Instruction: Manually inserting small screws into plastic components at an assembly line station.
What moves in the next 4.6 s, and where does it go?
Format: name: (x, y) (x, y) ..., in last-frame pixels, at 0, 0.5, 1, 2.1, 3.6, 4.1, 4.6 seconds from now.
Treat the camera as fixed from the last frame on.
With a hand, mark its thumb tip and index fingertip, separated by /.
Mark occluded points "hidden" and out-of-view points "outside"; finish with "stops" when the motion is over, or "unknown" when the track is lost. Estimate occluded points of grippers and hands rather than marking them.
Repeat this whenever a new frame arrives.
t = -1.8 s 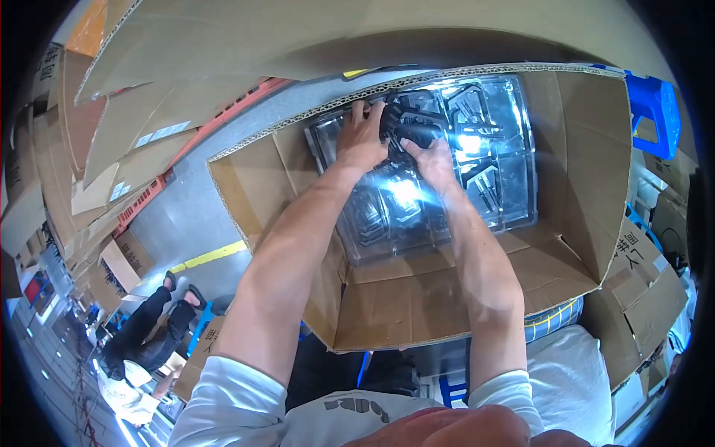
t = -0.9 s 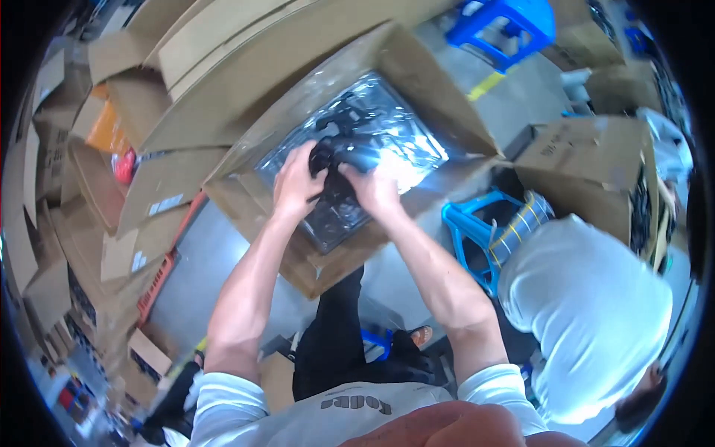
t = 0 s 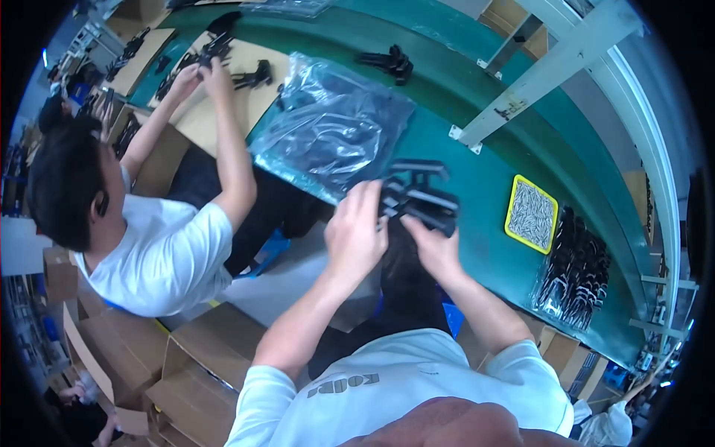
bunch of black plastic parts: (416, 203) (461, 174) (456, 178) (441, 176) stops
black two-pronged plastic part: hidden hidden hidden hidden hidden (497, 161) (477, 153)
left hand: (380, 220)/(380, 184) (440, 171)/(442, 148) (438, 170)/(443, 135) (419, 264)/(422, 261) (432, 288)/(435, 285) (471, 206)/(480, 190) (472, 202)/(474, 184)
right hand: (407, 220)/(411, 207) (464, 186)/(470, 176) (469, 192)/(486, 169) (461, 193)/(483, 172) (472, 174)/(471, 169) (502, 179)/(500, 171) (521, 214)/(523, 208)

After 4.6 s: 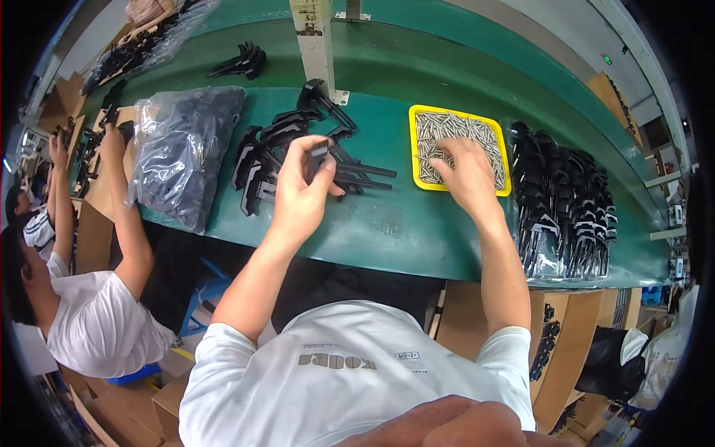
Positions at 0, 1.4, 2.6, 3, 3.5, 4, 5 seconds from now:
black two-pronged plastic part: (335, 167) (374, 182) (358, 205) (364, 214) (384, 207) (376, 199) (362, 164)
left hand: (333, 165)/(328, 140) (369, 191)/(378, 180) (367, 209)/(369, 199) (367, 209)/(367, 203) (376, 213)/(385, 198) (375, 198)/(377, 186) (363, 174)/(355, 159)
right hand: (438, 153)/(439, 143) (403, 178)/(403, 174) (386, 203)/(389, 203) (389, 206)/(392, 206) (408, 211)/(403, 203) (411, 206)/(403, 195) (414, 188)/(418, 176)

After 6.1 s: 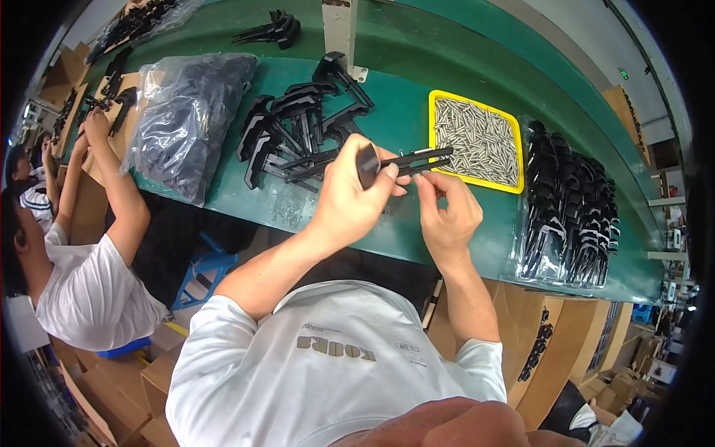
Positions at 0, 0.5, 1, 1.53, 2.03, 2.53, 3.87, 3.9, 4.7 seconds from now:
black two-pronged plastic part: (391, 163) (395, 169) (436, 210) (424, 209) stops
black two-pronged plastic part: hidden hidden hidden (361, 98) (319, 92) (364, 138) (369, 165) (367, 164) (370, 154)
small silver screw: hidden (405, 157) (405, 157) (405, 157) (417, 146) (428, 134) (394, 152) stops
left hand: (394, 174)/(387, 164) (398, 178)/(379, 173) (373, 141)/(370, 121) (350, 106)/(349, 97) (321, 90)/(323, 75) (359, 142)/(357, 123) (367, 173)/(370, 159) (368, 172)/(369, 156) (366, 162)/(361, 144)
right hand: (420, 183)/(426, 178) (418, 190)/(424, 183) (453, 218)/(455, 204) (437, 167)/(445, 159) (406, 155)/(410, 152) (436, 144)/(437, 129) (409, 157)/(412, 148) (410, 156)/(413, 147) (480, 142)/(482, 140)

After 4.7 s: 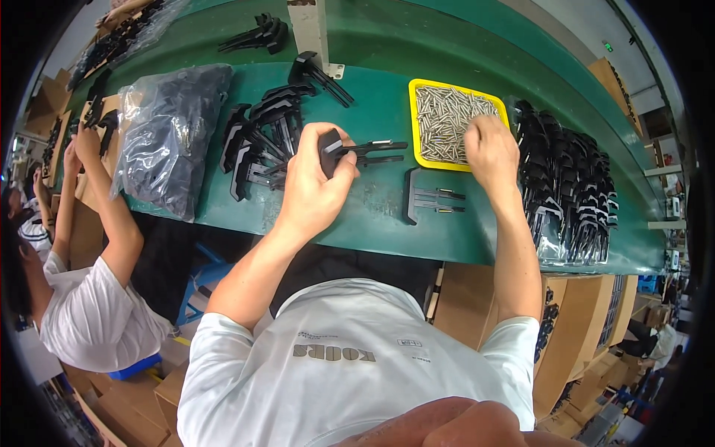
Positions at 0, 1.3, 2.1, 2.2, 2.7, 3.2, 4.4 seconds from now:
black two-pronged plastic part: (352, 152) (379, 165) (437, 196) (424, 192) (428, 198) stops
black two-pronged plastic part: hidden (306, 160) (306, 160) (311, 157) (339, 141) (341, 142) (354, 165)
small silver screw: (381, 143) (413, 150) hidden hidden hidden hidden hidden
left hand: (349, 160)/(342, 142) (377, 174)/(367, 168) (329, 153)/(340, 137) (334, 159)/(340, 146) (350, 114)/(353, 100) (356, 133)/(353, 114) (358, 172)/(367, 163)
right hand: (466, 127)/(468, 126) (409, 177)/(410, 172) (469, 196)/(468, 191) (457, 190)/(463, 186) (477, 152)/(481, 141) (473, 135)/(477, 133) (396, 156)/(393, 144)

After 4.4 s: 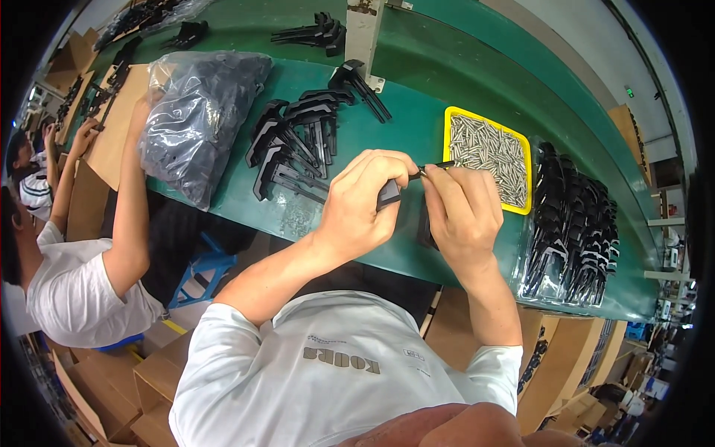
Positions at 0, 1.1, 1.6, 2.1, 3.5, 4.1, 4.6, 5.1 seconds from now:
black two-pronged plastic part: (398, 188) (399, 177) (415, 174) (436, 188) (480, 229) (469, 230) stops
black two-pronged plastic part: (357, 86) (357, 86) (357, 86) (357, 86) (357, 86) (357, 86) (357, 68) (412, 150)
left hand: (389, 191)/(402, 184) (373, 178)/(368, 156) (388, 175)/(376, 160) (408, 189)/(402, 175) (437, 234)/(451, 200) (363, 88)/(368, 62) (341, 58)/(339, 40) (395, 146)/(396, 123)
right hand: (428, 181)/(429, 169) (460, 170)/(464, 170) (499, 175)/(494, 174) (441, 212)/(443, 210) (486, 231)/(486, 220) (480, 177)/(487, 163) (483, 163)/(485, 157) (482, 197)/(486, 186)

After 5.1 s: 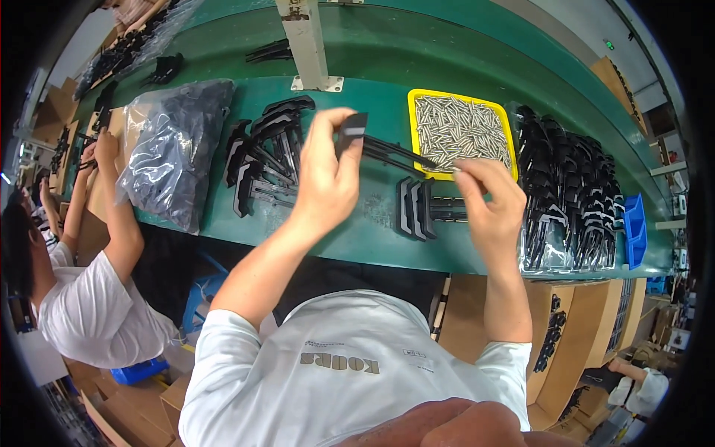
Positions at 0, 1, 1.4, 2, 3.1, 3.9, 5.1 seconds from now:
black two-pronged plastic part: (372, 142) (382, 192) (370, 187) (375, 201) (395, 203) (356, 167) (382, 174)
left hand: (356, 142)/(351, 119) (373, 195)/(385, 188) (375, 189)/(375, 177) (368, 198)/(371, 186) (389, 202)/(396, 192) (359, 172)/(350, 144) (386, 180)/(369, 173)
right hand: (456, 175)/(459, 163) (410, 181)/(411, 170) (417, 175)/(419, 167) (395, 189)/(393, 189) (422, 202)/(418, 194) (437, 155)/(440, 151) (416, 192)/(416, 190)

